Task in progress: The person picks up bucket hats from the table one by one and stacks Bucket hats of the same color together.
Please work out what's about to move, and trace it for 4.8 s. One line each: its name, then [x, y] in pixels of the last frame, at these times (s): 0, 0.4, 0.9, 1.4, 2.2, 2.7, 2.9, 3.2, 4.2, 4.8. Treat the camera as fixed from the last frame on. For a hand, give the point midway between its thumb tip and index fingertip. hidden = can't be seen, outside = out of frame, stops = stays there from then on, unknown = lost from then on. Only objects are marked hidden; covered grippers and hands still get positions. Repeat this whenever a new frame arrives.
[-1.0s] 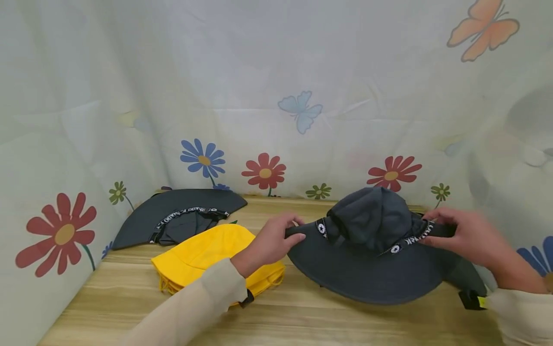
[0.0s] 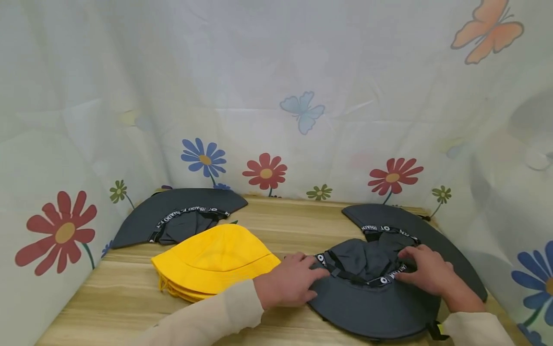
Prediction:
dark gray bucket hat: [415, 235] [415, 235] [415, 235] [411, 239] [411, 241] [419, 237] [419, 227] [420, 218] [386, 249] [371, 267]
left hand: [325, 281] [337, 315] [332, 321] outside outside outside outside [298, 342] [284, 242] [289, 258]
right hand: [396, 265] [377, 281] [417, 252] [450, 261] [452, 262] [461, 250] [457, 234] [456, 228] [419, 223] [418, 224]

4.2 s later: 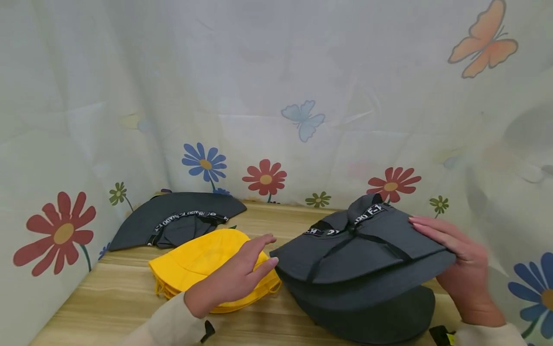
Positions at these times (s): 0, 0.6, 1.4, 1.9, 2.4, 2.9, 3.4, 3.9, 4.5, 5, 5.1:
dark gray bucket hat: [363, 252] [356, 271] [340, 253] [330, 240] [348, 245] [378, 225] [388, 251] [376, 254] [362, 280] [355, 280] [355, 280]
left hand: [281, 247] [286, 264] [265, 240] [262, 237] [271, 238] [295, 228] [312, 249] [311, 237] [303, 251] [283, 264] [270, 265]
right hand: [415, 231] [414, 233] [411, 237] [427, 222] [411, 240] [450, 227] [459, 242] [443, 229] [419, 249] [382, 263] [366, 277]

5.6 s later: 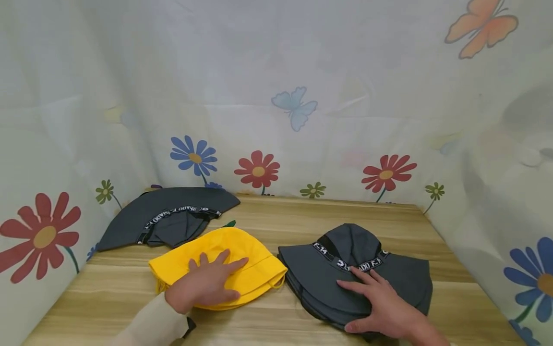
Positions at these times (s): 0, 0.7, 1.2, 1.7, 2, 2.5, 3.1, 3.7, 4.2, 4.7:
dark gray bucket hat: [354, 271] [366, 253] [365, 259] stops
dark gray bucket hat: [168, 216] [168, 216] [168, 216] [168, 216] [168, 216] [172, 218] [178, 212] [190, 193] [248, 190] [286, 232]
stack of yellow bucket hats: [218, 265] [241, 255] [234, 261] stops
left hand: [249, 274] [273, 261] [261, 248] [188, 221] [167, 228] [158, 231] [144, 216] [152, 194] [196, 183] [226, 210]
right hand: [344, 297] [354, 269] [355, 268] [356, 269] [345, 278] [340, 288] [341, 290] [341, 280] [352, 238] [357, 235]

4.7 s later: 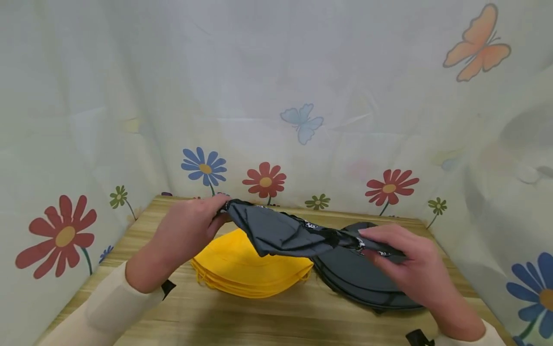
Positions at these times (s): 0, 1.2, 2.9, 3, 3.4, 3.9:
dark gray bucket hat: [298, 234] [398, 214] [376, 259] [376, 259] [373, 258] [368, 259]
left hand: [238, 214] [308, 216] [319, 241] [318, 241] [300, 249] [282, 259]
right hand: [363, 241] [470, 205] [435, 243] unknown

